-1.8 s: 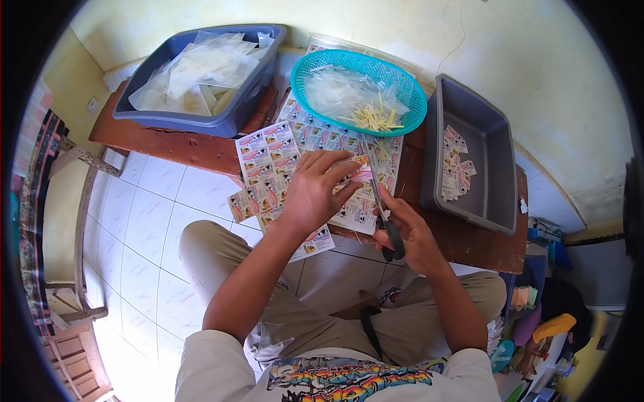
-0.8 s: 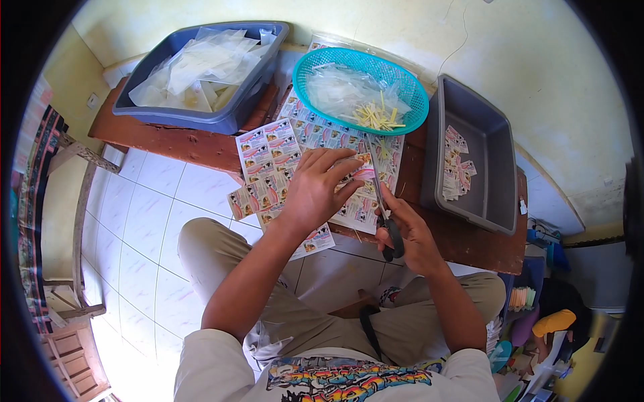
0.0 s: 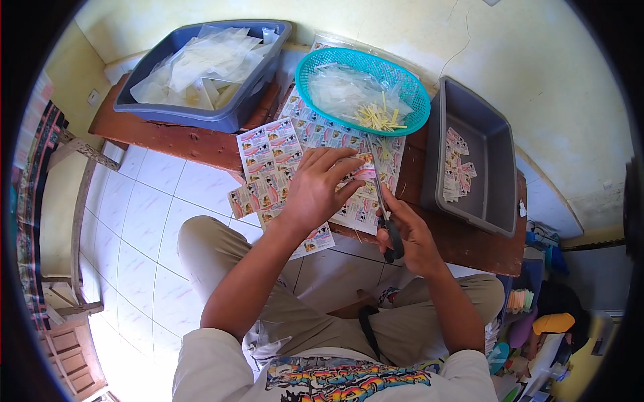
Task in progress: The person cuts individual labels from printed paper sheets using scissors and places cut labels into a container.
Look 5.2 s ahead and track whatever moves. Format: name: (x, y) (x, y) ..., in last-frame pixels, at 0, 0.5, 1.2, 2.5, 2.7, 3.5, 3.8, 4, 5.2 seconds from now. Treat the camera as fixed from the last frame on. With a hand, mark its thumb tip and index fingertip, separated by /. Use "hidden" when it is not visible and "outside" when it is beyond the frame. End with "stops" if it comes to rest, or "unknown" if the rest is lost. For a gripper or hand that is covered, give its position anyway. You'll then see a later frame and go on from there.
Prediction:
black-handled scissors: (384, 214) (384, 214) (384, 212) (375, 198) (373, 195) (379, 207) stops
small stack of printed labels: (362, 169) (362, 168) (362, 168) (366, 165) (368, 165) (392, 173) (423, 202) (446, 207) (469, 156)
left hand: (360, 182)/(361, 161) (359, 182)/(360, 161) (358, 183)/(359, 162) (364, 177)/(365, 155) (367, 177)/(367, 152) (392, 183)/(391, 158) (413, 180)/(413, 159) (435, 187)/(433, 167) (457, 156)/(457, 143)
right hand: (375, 234)/(381, 186) (375, 234)/(382, 185) (374, 234)/(380, 188) (383, 214)/(374, 188) (382, 213)/(374, 188) (407, 173)/(405, 161) (432, 186)/(428, 168) (452, 189)/(448, 168) (479, 156)/(476, 151)

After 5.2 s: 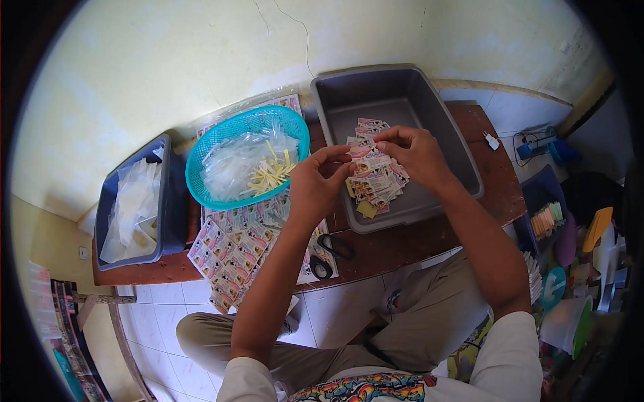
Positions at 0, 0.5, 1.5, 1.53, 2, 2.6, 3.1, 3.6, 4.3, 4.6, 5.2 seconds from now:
black-handled scissors: (320, 251) (320, 251) (320, 251) (320, 251) (306, 242) (306, 245) (300, 256) (306, 273) (306, 274) (301, 276) (295, 277)
long strip of printed labels: (245, 272) (245, 272) (245, 272) (245, 272) (245, 272) (239, 275) (244, 276) (242, 266) (242, 263) (245, 263) (252, 262)
left hand: (352, 166)/(346, 150) (360, 167)/(354, 152) (276, 245)/(270, 230) (270, 250)/(263, 236) (255, 270)/(242, 254) (258, 265)/(237, 245) (255, 263)/(239, 246) (247, 266)/(232, 251) (244, 265)/(230, 252) (247, 266)/(232, 252) (254, 268)/(240, 254)
right hand: (380, 145)/(377, 139) (393, 150)/(391, 143) (317, 255)/(308, 233) (315, 261)/(306, 239) (318, 266)/(305, 240) (315, 273)/(298, 241) (304, 291)/(286, 250) (299, 306)/(286, 261) (292, 305)/(286, 262) (290, 306)/(282, 265) (284, 305)/(271, 266)

